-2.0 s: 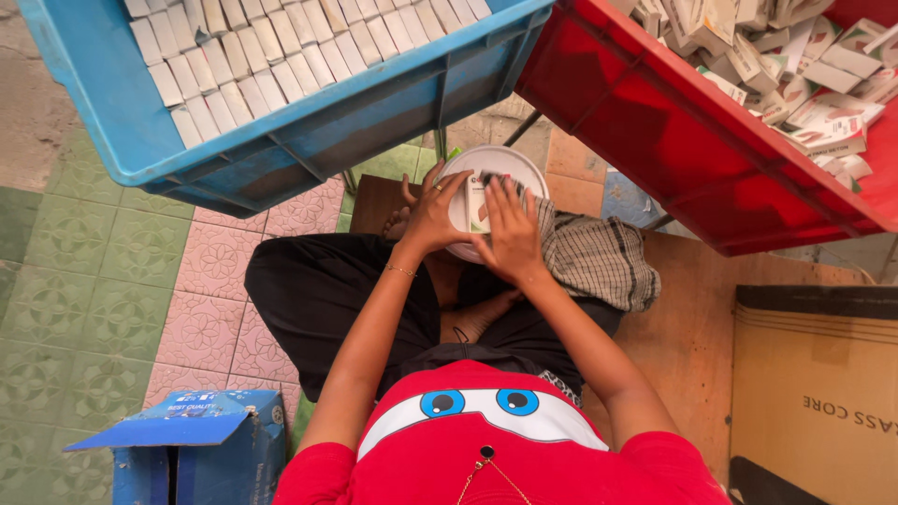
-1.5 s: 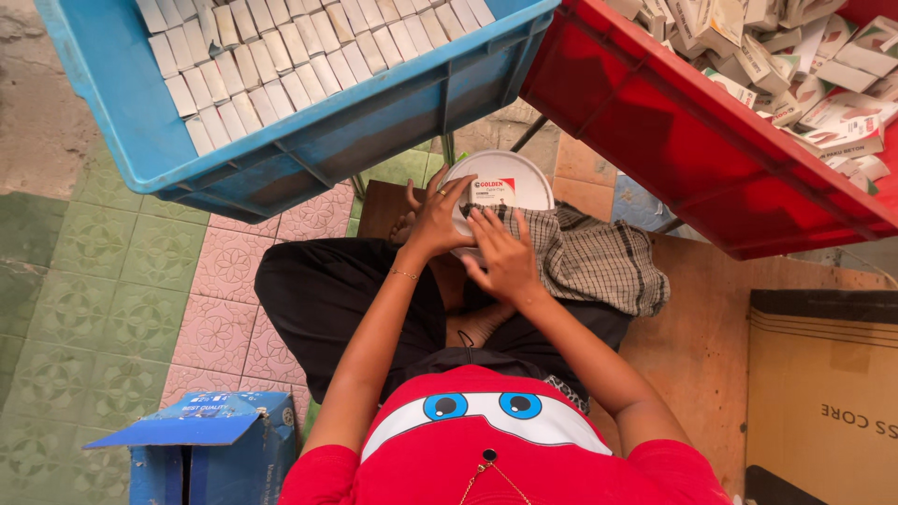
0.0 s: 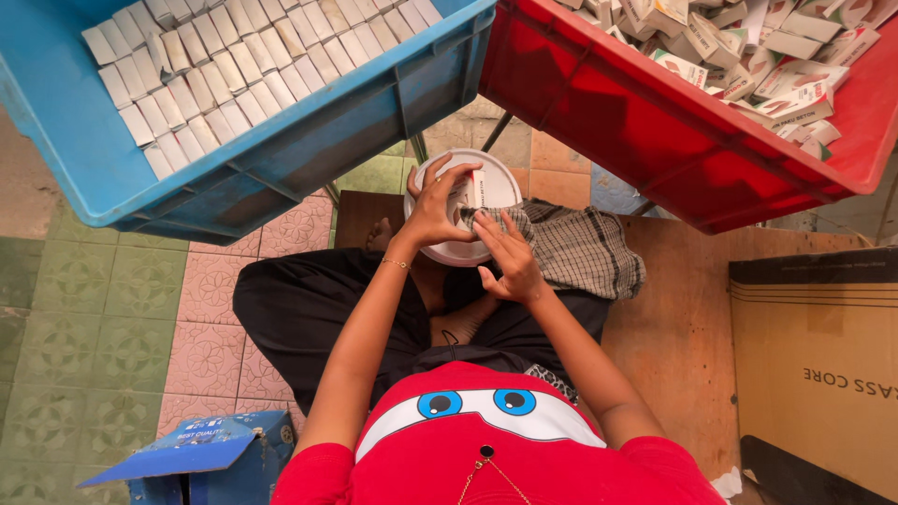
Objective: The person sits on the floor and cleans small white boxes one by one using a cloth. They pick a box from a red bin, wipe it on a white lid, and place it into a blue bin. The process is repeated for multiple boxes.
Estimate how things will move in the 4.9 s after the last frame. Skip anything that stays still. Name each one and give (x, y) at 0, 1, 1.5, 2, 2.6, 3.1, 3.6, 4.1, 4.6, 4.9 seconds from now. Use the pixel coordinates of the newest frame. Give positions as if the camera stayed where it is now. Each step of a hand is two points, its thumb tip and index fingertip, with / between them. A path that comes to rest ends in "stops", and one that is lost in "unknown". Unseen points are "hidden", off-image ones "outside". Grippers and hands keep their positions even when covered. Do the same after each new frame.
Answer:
small white printed box: (474, 196) (443, 196) (437, 200) (442, 202) (448, 209) (441, 200) (445, 208) (449, 196) (448, 205) (448, 204)
checkered cloth: (572, 248) (554, 251) (550, 254) (554, 256) (561, 253) stops
left hand: (477, 244)/(480, 171) (447, 251)/(442, 176) (446, 252)/(437, 177) (446, 252)/(440, 179) (453, 250)/(441, 178) (449, 249)/(441, 178) (454, 247)/(444, 177) (441, 246)/(430, 176) (448, 250)/(434, 182) (451, 243)/(432, 185)
right hand: (475, 276)/(473, 232) (455, 252)/(430, 228) (446, 263)/(426, 228) (454, 263)/(432, 225) (458, 222)/(439, 194) (452, 241)/(430, 217) (455, 212)/(439, 190) (436, 268)/(430, 225) (441, 222)/(451, 183) (433, 227)/(448, 182)

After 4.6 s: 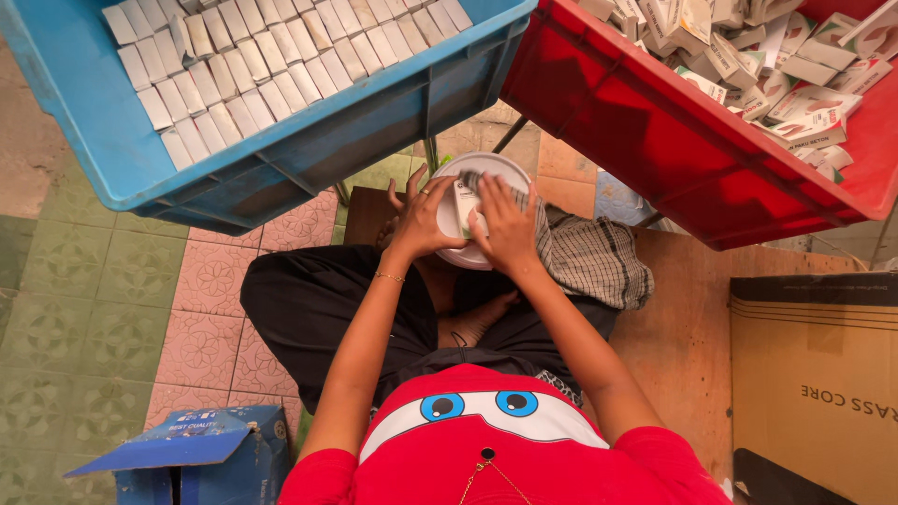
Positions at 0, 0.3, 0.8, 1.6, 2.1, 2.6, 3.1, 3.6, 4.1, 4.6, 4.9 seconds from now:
right hand: (466, 224)/(478, 185) (457, 228)/(475, 184) (455, 235)/(467, 194) (471, 279)/(470, 241) (468, 213)/(481, 177) (449, 252)/(455, 213) (475, 234)/(483, 195) (468, 263)/(468, 227) (472, 218)/(476, 186) (457, 241)/(461, 205) (470, 224)/(474, 190)

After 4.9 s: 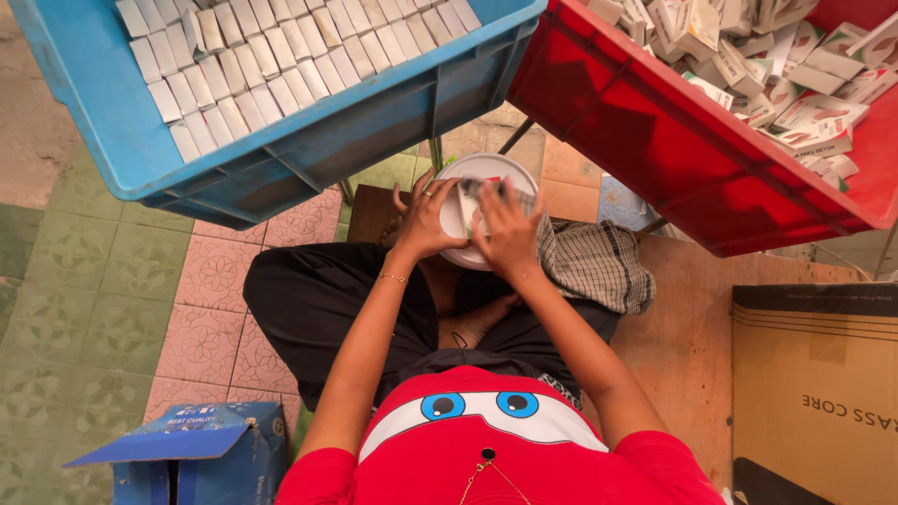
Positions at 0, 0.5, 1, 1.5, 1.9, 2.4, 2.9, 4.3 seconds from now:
small white printed box: (480, 206) (482, 205) (489, 202) (487, 204) (482, 204) (480, 205) (460, 190) outside
left hand: (471, 252)/(462, 187) (481, 250)/(465, 186) (484, 245)/(483, 181) (490, 251)/(477, 178) (477, 220)/(444, 186) (487, 220)/(459, 193) (476, 219)/(437, 181) outside
right hand: (472, 227)/(477, 194) (469, 252)/(479, 209) (480, 252)/(483, 216) (510, 212)/(523, 186) (500, 225)/(504, 205) (496, 215)/(510, 192) (483, 198)/(488, 178) outside

